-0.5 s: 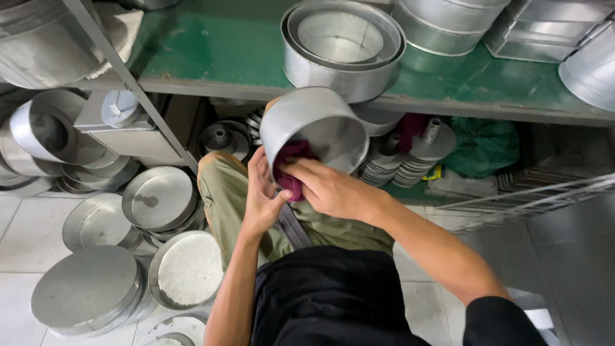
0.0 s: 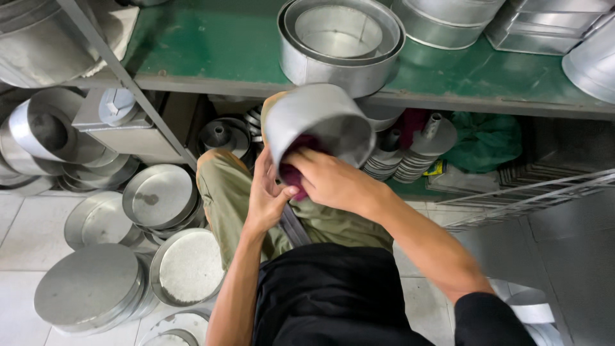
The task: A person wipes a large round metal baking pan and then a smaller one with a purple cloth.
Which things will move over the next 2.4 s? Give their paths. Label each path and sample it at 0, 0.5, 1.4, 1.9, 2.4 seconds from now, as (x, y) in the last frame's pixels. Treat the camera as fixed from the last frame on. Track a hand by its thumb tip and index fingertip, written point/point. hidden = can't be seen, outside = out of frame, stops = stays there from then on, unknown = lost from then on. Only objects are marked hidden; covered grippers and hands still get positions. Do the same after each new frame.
round metal baking pan: (318, 133) (319, 136) (315, 133) (305, 132) (307, 141)
purple cloth: (297, 165) (335, 136) (295, 177) (305, 157) (327, 151)
left hand: (301, 192)/(270, 148) (300, 190)/(271, 151) (303, 193)/(270, 152) (298, 190)/(270, 156) (243, 185)/(239, 144)
right hand: (301, 182)/(285, 169) (325, 163)/(324, 160) (277, 169)/(270, 158) (309, 208)/(296, 173) (330, 192)/(324, 177)

